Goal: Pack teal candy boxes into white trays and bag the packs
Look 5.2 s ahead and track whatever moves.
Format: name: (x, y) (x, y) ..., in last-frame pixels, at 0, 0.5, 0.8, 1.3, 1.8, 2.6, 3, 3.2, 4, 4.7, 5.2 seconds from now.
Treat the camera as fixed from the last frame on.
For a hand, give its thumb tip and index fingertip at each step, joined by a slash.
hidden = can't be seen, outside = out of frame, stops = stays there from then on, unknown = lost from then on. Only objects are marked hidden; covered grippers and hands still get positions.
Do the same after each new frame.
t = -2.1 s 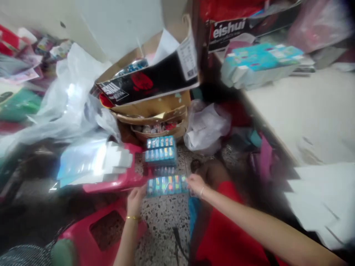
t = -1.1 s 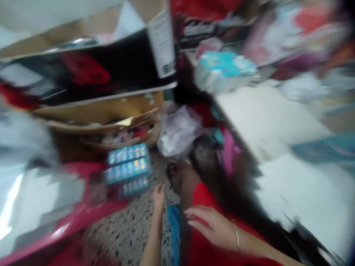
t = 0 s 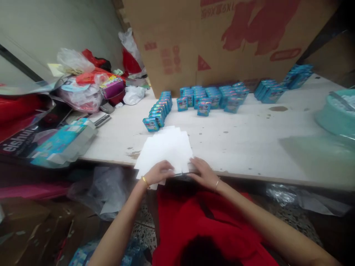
white and teal folding cardboard tray: (168, 151) (168, 147) (191, 148) (237, 149) (236, 149) (237, 145) (241, 147) (243, 145) (238, 142) (237, 143) (234, 146)
left hand: (174, 174)/(175, 172) (169, 159)/(165, 166) unknown
right hand: (189, 175)/(190, 160) (183, 185)/(180, 170) (181, 183)/(179, 169) (263, 181)/(257, 167) (256, 174)/(249, 173) (248, 170)/(241, 169) (246, 178)/(239, 167) (249, 177)/(241, 164) (238, 170)/(232, 164) (232, 167)/(231, 170) (253, 169)/(253, 172)

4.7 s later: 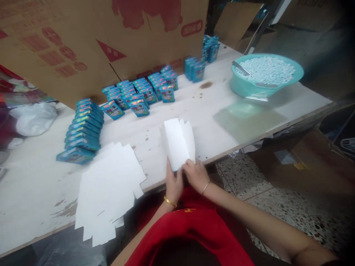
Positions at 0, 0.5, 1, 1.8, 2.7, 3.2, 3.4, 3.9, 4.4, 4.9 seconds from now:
white and teal folding cardboard tray: (179, 144) (177, 149) (178, 148) (176, 150) (180, 152) (179, 154) (178, 154) (175, 151) (173, 146) (176, 146)
left hand: (181, 167)/(169, 155) (167, 163)/(170, 162) (179, 153)/(174, 155) (173, 164)/(169, 167) (176, 181)/(182, 171) (177, 184)/(181, 170) (172, 189)/(179, 167) (175, 168)/(173, 171) (172, 164)/(159, 154) (172, 165)/(163, 151)
right hand: (184, 168)/(185, 171) (201, 161)/(202, 163) (193, 157)/(189, 147) (186, 160)/(189, 159) (185, 179)/(187, 174) (184, 171)/(182, 170) (186, 169)/(181, 168) (191, 174)/(182, 168) (184, 162)/(181, 158) (183, 168)/(181, 168)

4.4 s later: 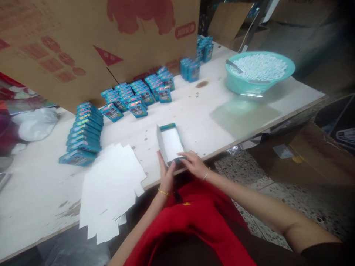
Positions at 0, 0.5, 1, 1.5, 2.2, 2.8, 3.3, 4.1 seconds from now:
white and teal folding cardboard tray: (171, 144) (174, 144) (171, 147) (178, 138) (175, 139) (179, 121) (187, 104) (188, 116)
bunch of teal candy boxes: (192, 70) (192, 70) (192, 70) (192, 70) (192, 70) (192, 70) (189, 69) (185, 92)
left hand: (170, 162)/(158, 152) (171, 163)/(162, 149) (173, 171)/(159, 147) (175, 141)/(173, 143) (167, 147)/(166, 150) (188, 85)/(187, 82) (195, 71)/(188, 59) (182, 91)/(183, 70)
right hand: (182, 160)/(179, 155) (182, 165)/(179, 166) (187, 162)/(186, 165) (190, 145)/(185, 137) (184, 145)/(183, 146) (185, 125)/(198, 111) (194, 113)/(199, 97) (196, 112)/(197, 98)

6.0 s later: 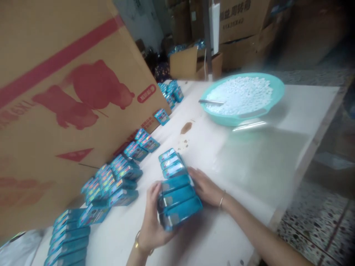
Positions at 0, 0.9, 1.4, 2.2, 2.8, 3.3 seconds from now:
bunch of teal candy boxes: (179, 201) (187, 196) (185, 201) stops
clear plastic bag: hidden hidden (244, 159) (248, 172) (256, 184) (276, 222)
left hand: (176, 221)/(157, 186) (204, 211)/(189, 176) outside/(247, 232) (258, 213)/(247, 203) (244, 216)/(236, 205) (237, 221)/(240, 223)
right hand: (194, 187)/(185, 169) (211, 198)/(203, 182) (245, 161)/(246, 165) (247, 162)/(248, 168) (243, 215)/(241, 204) (337, 224)/(299, 194)

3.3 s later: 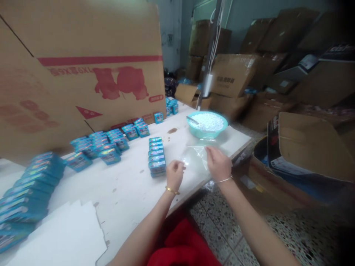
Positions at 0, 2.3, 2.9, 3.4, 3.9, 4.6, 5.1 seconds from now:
white and teal folding cardboard tray: (158, 162) (118, 213) (135, 239) (142, 231) (143, 222) (140, 223) (140, 223)
bunch of teal candy boxes: (156, 147) (115, 184) (144, 208) (150, 202) (150, 197) (146, 198) (146, 198)
bunch of teal candy boxes: (158, 165) (108, 230) (125, 262) (134, 251) (136, 238) stops
clear plastic bag: (195, 160) (163, 178) (164, 174) (163, 172) (163, 170) (159, 169) (156, 171)
left hand: (182, 162)/(183, 166) (100, 206)/(110, 204) (130, 221)/(134, 206) (135, 215)/(138, 202) (136, 202)/(142, 202) (143, 178)/(142, 181) (142, 179)/(138, 186)
right hand: (207, 151)/(204, 149) (153, 190)/(150, 191) (158, 191)/(157, 196) (157, 184)/(155, 186) (165, 184)/(156, 183) (166, 180)/(166, 184) (160, 185)/(160, 190)

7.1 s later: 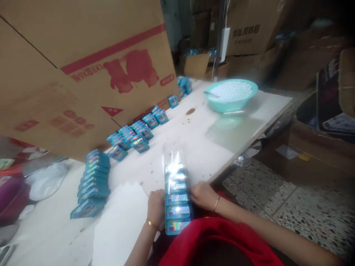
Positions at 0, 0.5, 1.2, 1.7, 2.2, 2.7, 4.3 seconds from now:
white and teal folding cardboard tray: (177, 201) (171, 203) (163, 180) (168, 185) (179, 186) (186, 186) (198, 178)
bunch of teal candy boxes: (176, 179) (161, 187) (153, 168) (157, 174) (166, 182) (174, 183) (185, 177)
bunch of teal candy boxes: (178, 213) (179, 211) (169, 185) (176, 191) (188, 181) (193, 179) (211, 169)
clear plastic bag: (176, 176) (168, 196) (162, 181) (168, 183) (177, 181) (184, 183) (197, 174)
right hand: (191, 193)/(195, 195) (194, 207)/(197, 208) (179, 195)/(178, 169) (180, 204)/(183, 166) (199, 191)/(187, 167) (201, 191)/(190, 166) (231, 155)/(217, 159)

